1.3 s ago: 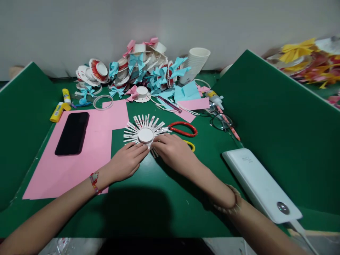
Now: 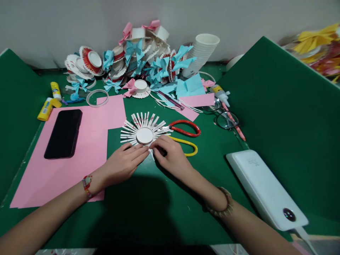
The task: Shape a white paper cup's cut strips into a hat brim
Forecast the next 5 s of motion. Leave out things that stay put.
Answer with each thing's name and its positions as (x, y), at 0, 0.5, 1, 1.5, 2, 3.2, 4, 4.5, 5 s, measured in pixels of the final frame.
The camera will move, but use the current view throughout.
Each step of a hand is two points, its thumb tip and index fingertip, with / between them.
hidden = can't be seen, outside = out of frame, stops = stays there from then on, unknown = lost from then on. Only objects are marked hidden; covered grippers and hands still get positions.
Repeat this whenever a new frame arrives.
right hand: (156, 148)/(151, 151) (158, 147)/(153, 148) (158, 153)/(156, 149) (160, 150)/(161, 151) (158, 153)/(154, 144) (157, 153)/(151, 155) (154, 159)/(156, 162) (154, 159)/(154, 160) (157, 149)/(158, 152)

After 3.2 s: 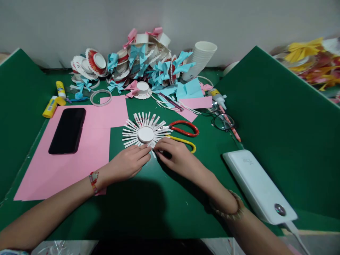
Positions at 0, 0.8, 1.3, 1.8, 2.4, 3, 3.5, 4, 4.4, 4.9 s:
right hand: (158, 151)/(152, 153) (155, 156)/(157, 160) (155, 156)/(154, 158) (158, 147)/(158, 151) (155, 151)/(153, 153) (155, 151)/(152, 155) (154, 151)/(152, 153) (156, 145)/(154, 149) (157, 144)/(157, 148) (157, 145)/(157, 148)

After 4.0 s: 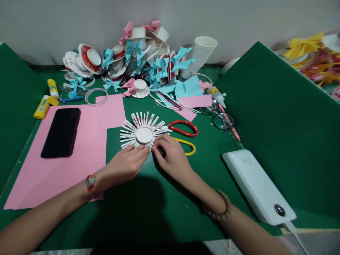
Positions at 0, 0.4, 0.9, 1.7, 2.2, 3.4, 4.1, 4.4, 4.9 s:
white paper cup cut into radial strips: (144, 135) (144, 135) (144, 135) (144, 136) (143, 136) (147, 128) (152, 127) (149, 126) (144, 124)
left hand: (141, 161)/(150, 152) (140, 161)/(150, 153) (139, 160)/(150, 154) (141, 161)/(151, 152) (144, 165)/(154, 156) (153, 144)/(151, 141) (153, 142)/(151, 137) (150, 141)/(150, 137) (152, 141)/(150, 134)
right hand: (154, 147)/(152, 150) (156, 145)/(156, 149) (156, 146)/(156, 149) (155, 145)/(155, 147) (156, 144)/(157, 148) (158, 141)/(160, 143) (153, 147)/(160, 139) (159, 143)/(158, 144) (155, 147)/(149, 145)

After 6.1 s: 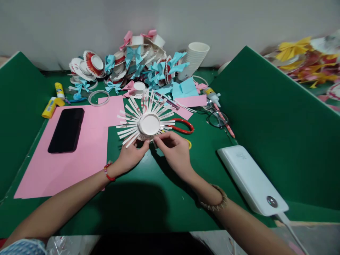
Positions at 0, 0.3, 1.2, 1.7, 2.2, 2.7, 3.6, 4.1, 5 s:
white paper cup cut into radial strips: (149, 125) (148, 125) (149, 123) (150, 124) (147, 125) (142, 122) (150, 126) (152, 126) (148, 124)
right hand: (155, 138)/(156, 141) (155, 139)/(158, 140) (156, 137)/(157, 138) (155, 138)/(157, 140) (155, 138)/(158, 138) (153, 143)/(147, 142) (155, 140)/(156, 142) (153, 140)/(155, 138) (150, 142)/(153, 140)

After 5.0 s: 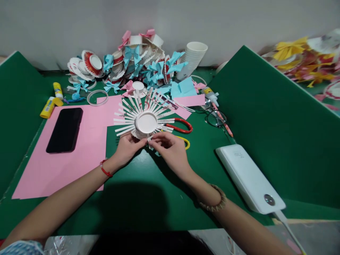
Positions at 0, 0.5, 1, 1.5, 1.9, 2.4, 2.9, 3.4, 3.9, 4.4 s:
right hand: (149, 142)/(152, 139) (150, 142)/(150, 142) (150, 140)/(150, 142) (151, 141)/(150, 140) (148, 142)/(149, 143) (151, 142)/(152, 146) (152, 137)/(161, 130) (151, 138)/(153, 135) stops

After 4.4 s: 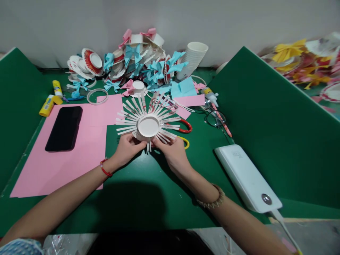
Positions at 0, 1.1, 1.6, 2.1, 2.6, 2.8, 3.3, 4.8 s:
white paper cup cut into radial strips: (148, 126) (145, 123) (141, 121) (140, 121) (142, 124) (145, 127) (148, 129) (149, 121)
left hand: (150, 142)/(147, 139) (150, 139)/(146, 140) (148, 137)/(145, 139) (146, 137)/(143, 140) (145, 139)/(144, 135) (146, 140)/(143, 136) (147, 143)/(145, 138) (145, 135)/(148, 142)
right hand: (151, 139)/(151, 134) (150, 140)/(152, 140) (151, 143)/(146, 143) (153, 142)/(147, 141) (151, 142)/(149, 142) (152, 140)/(150, 141) (153, 139)/(155, 141) (156, 140)/(155, 140)

